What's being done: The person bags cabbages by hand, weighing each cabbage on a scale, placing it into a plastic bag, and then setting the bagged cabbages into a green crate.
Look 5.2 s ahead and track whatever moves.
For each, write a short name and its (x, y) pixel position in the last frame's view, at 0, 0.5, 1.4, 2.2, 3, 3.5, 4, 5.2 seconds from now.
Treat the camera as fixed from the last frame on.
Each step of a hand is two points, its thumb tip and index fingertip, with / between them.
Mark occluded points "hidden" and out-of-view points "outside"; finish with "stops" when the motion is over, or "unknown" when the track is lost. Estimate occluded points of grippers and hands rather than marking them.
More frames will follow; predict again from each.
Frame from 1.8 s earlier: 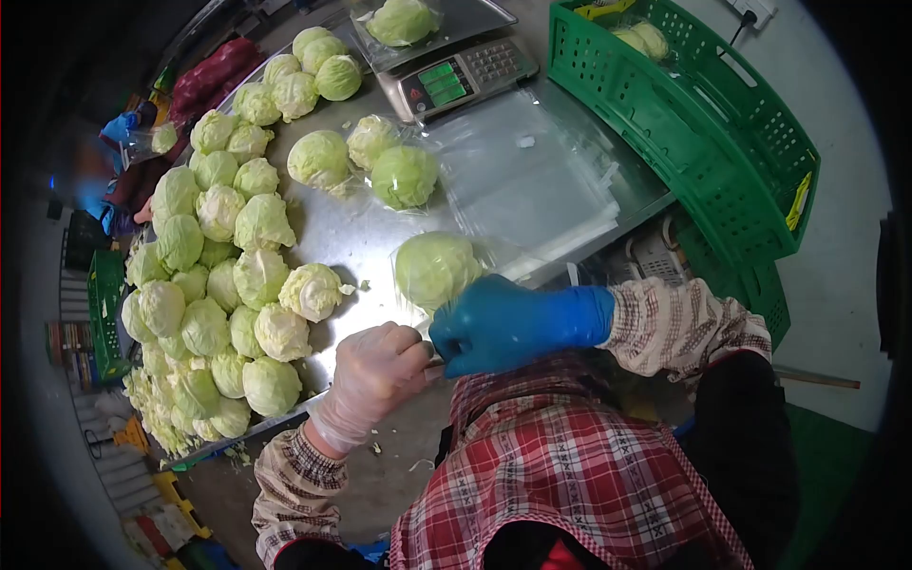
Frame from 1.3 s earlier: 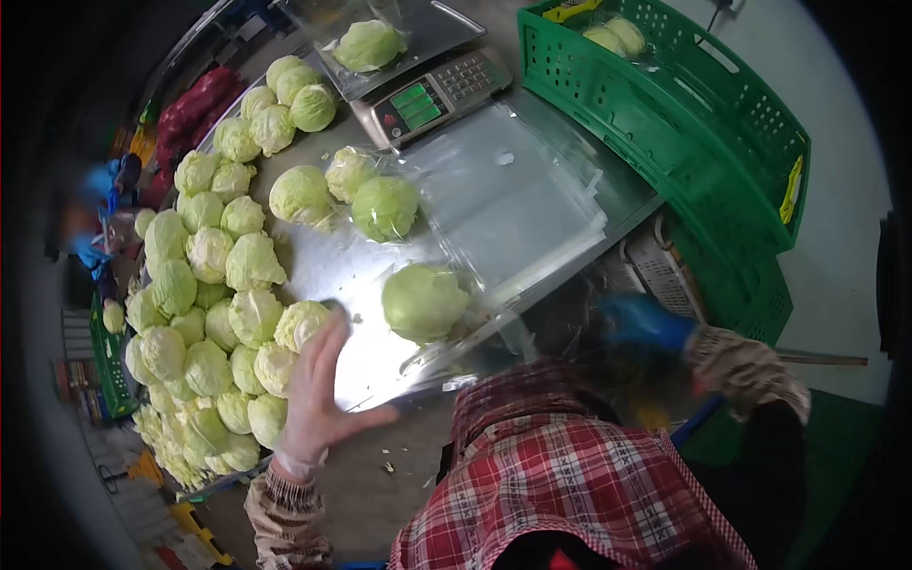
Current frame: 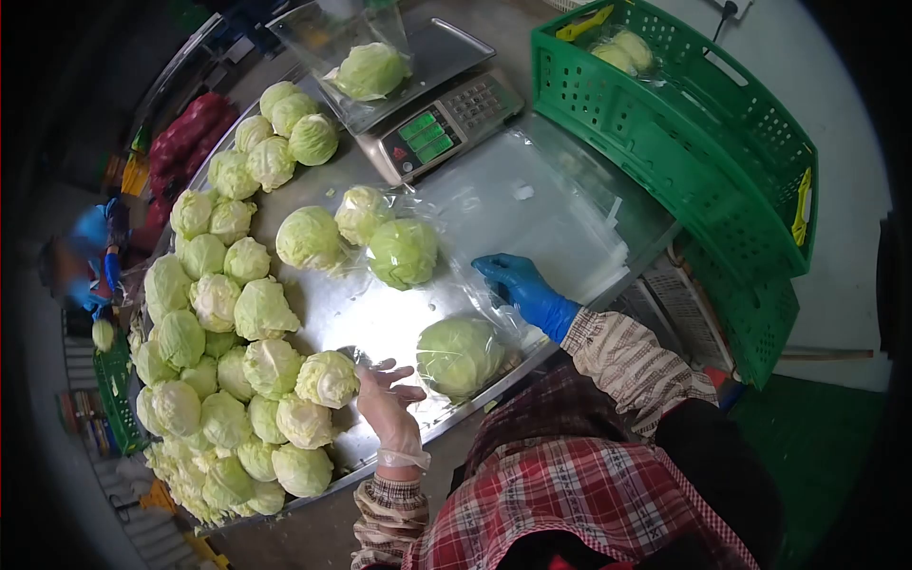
green cabbage in clear bag: (459, 356) (461, 353) (457, 347) (460, 353) (458, 344) (459, 352) (462, 368) (479, 236)
left hand: (358, 367)/(391, 364) (343, 366)/(362, 357) (351, 337)/(361, 341) (355, 335)/(364, 340) (356, 334)/(365, 339) (353, 337)/(365, 343) (415, 385)/(422, 388) (442, 262)/(444, 244)
right hand: (481, 265)/(476, 272) (487, 257)/(467, 273) (505, 269)/(476, 268) (507, 282)/(491, 294) (506, 272)/(501, 288) (510, 266)/(504, 274) (500, 342)/(508, 342) (553, 242)/(556, 184)

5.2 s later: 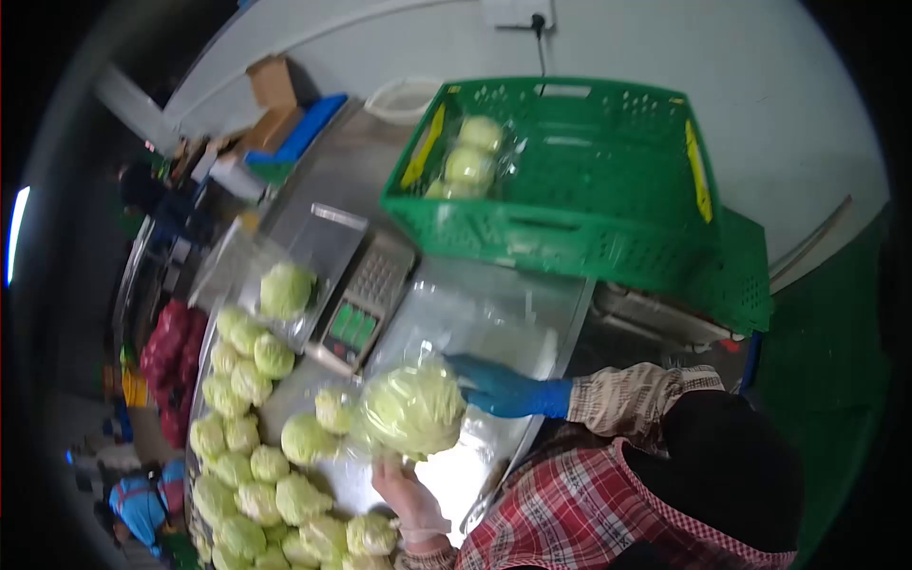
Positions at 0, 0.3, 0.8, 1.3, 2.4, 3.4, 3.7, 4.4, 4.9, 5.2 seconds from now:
green cabbage in clear bag: (412, 409) (495, 146) (524, 135) stops
pale cabbage in clear bag: (286, 291) (286, 291) (286, 291) (286, 291) (449, 416) (473, 447) (467, 451) (452, 461) (440, 456) (452, 455)
left hand: (387, 448)/(386, 432) (450, 141)/(455, 141) (524, 127)/(517, 123) (211, 298)/(174, 281) (358, 451)/(363, 442) (468, 522)/(460, 515) (462, 522)/(445, 516) (459, 514)/(447, 512) (454, 507)/(442, 509) (441, 507)/(435, 508)
right hand: (459, 397)/(438, 356) (544, 125)/(524, 133) (541, 123)/(534, 139) (278, 221)/(251, 183) (420, 361)/(412, 359) (498, 385)/(500, 363) (456, 520)/(451, 505) (435, 505)/(432, 491) (451, 508)/(442, 498) (528, 524)/(509, 512)

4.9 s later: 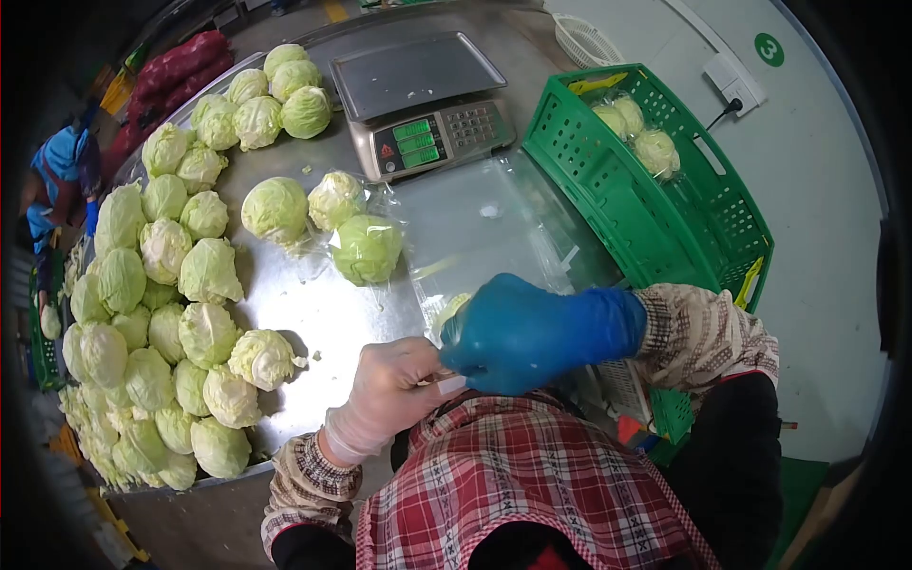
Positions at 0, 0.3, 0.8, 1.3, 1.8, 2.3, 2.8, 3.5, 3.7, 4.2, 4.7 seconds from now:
pale cabbage in clear bag: (456, 316) (473, 323) (485, 314) (455, 316) (444, 328) (457, 331) (456, 327) (454, 333) (452, 341) (466, 345) (701, 137)
left hand: (457, 382)/(442, 376) (450, 373)/(438, 369) (434, 395)/(369, 303) (374, 334)/(394, 328) (352, 357)/(371, 343) (351, 322)/(379, 325) (351, 300)/(365, 299) (376, 302)/(385, 323) (396, 342)/(400, 355) (441, 377)/(429, 338) (644, 133)/(633, 106)
right hand: (472, 379)/(470, 361) (679, 409)/(655, 393) (583, 327)/(574, 286) (560, 287)/(554, 279) (468, 352)/(456, 337) (498, 266)/(488, 249) (494, 238)/(485, 243) (515, 292)/(508, 299) (507, 320)/(506, 332) (474, 341)/(473, 311) (701, 160)/(666, 174)

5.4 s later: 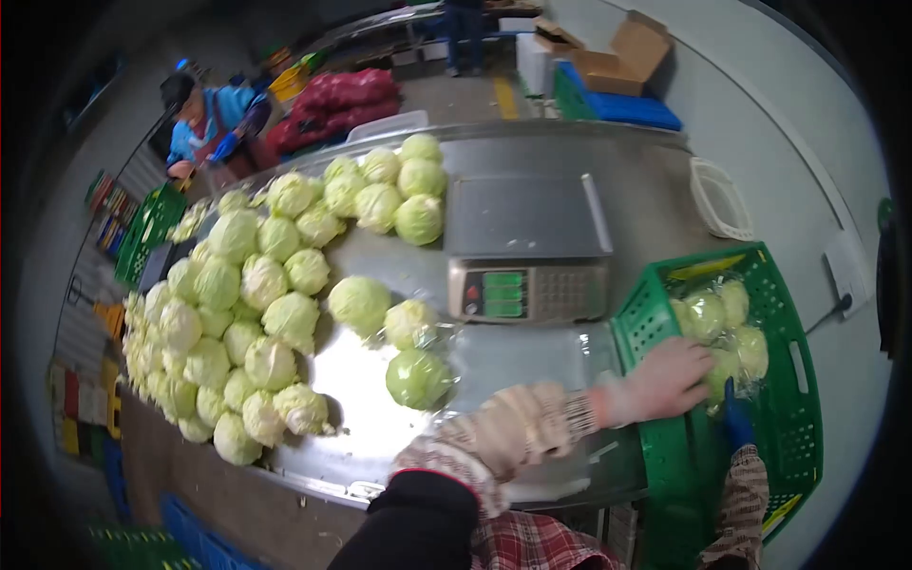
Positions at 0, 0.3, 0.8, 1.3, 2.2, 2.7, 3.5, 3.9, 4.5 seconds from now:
pale cabbage in clear bag: (718, 373) (711, 400) stops
clear plastic bag with white strip: hidden hidden hidden hidden (507, 430) (473, 450) (368, 493) (308, 503) (246, 502)
left hand: (700, 391)/(708, 363) (419, 398)/(413, 382) (364, 389)/(365, 382) (304, 405)/(285, 390) (372, 462)/(360, 433) (424, 469)/(453, 457) (294, 497)/(302, 487) (233, 474)/(251, 479) (209, 514)/(216, 501)
right hand: (717, 401)/(725, 389) (740, 385)/(761, 378) (424, 350)/(443, 331) (354, 449)/(356, 430) (498, 461)/(506, 449) (479, 448)/(487, 443) (411, 485)/(388, 429) (361, 476)/(356, 465) (257, 468)/(257, 462)

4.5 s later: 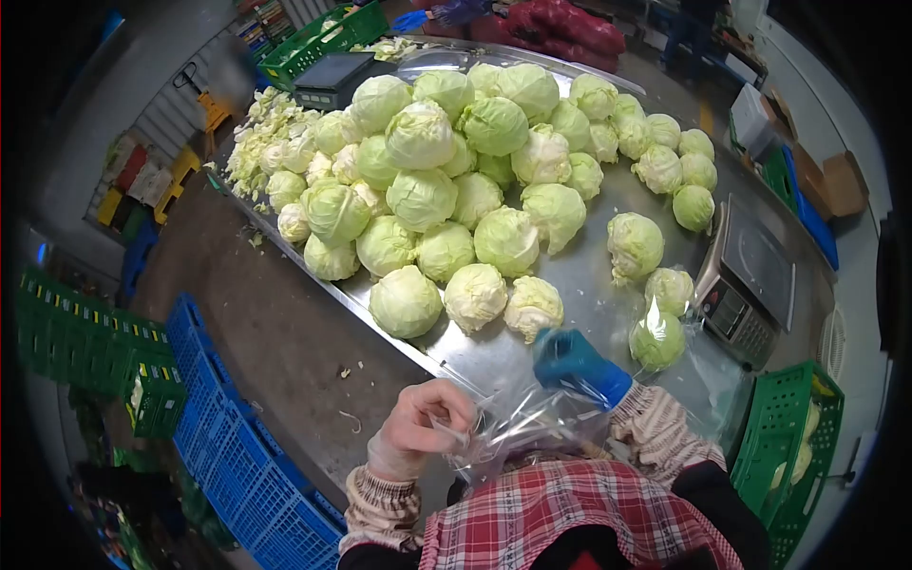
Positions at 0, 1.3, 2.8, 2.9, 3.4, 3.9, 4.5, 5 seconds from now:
round pale green cabbage: (406, 302) (415, 326) (627, 452) (624, 453) (636, 450) (647, 453) (643, 450) (648, 444)
clear plastic bag with white strip: (520, 425) (420, 343) (616, 474) (606, 482) (620, 467) (630, 483) (628, 469) (631, 471)
left hand: (451, 437)/(462, 414) (366, 304)/(376, 307) (555, 498)/(559, 496) (537, 520)/(547, 522) (557, 489)/(578, 487) (553, 495)/(583, 494) (554, 502)/(572, 497) (541, 470)/(601, 419)
right hand: (537, 377)/(534, 368) (464, 326)/(459, 313) (654, 527)/(651, 520) (632, 547)/(635, 540) (668, 515)/(668, 494) (696, 520)/(702, 511) (568, 514)/(577, 508) outside/(634, 562)

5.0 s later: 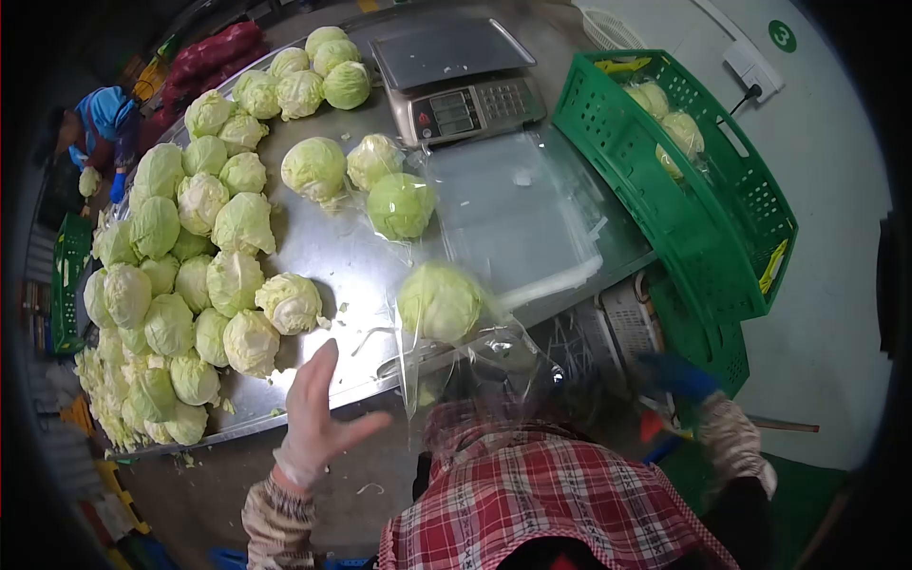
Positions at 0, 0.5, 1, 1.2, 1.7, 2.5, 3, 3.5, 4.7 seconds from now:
round pale green cabbage: (439, 302) (420, 303) (409, 296) (416, 296) (420, 300) (419, 324) (429, 311) (688, 116) (662, 155)
clear plastic bag with white strip: (456, 339) (414, 328) (404, 321) (414, 324) (423, 293) (419, 325) (430, 310) (700, 109) (663, 155)
left hand: (382, 420)/(334, 347) (345, 323)/(368, 322) (378, 336)/(365, 317) (355, 324)/(371, 316) (344, 324)/(365, 323) (382, 353)/(381, 357) (397, 337)/(397, 292) (657, 85)/(651, 78) (657, 137)/(674, 128)
right hand: (644, 383)/(637, 357) (533, 313)/(528, 307) (496, 306)/(492, 295) (463, 331)/(451, 317) (484, 257)/(479, 246) (461, 309)/(463, 307) (446, 296)/(436, 265) (733, 129)/(707, 139) (681, 154)/(668, 172)

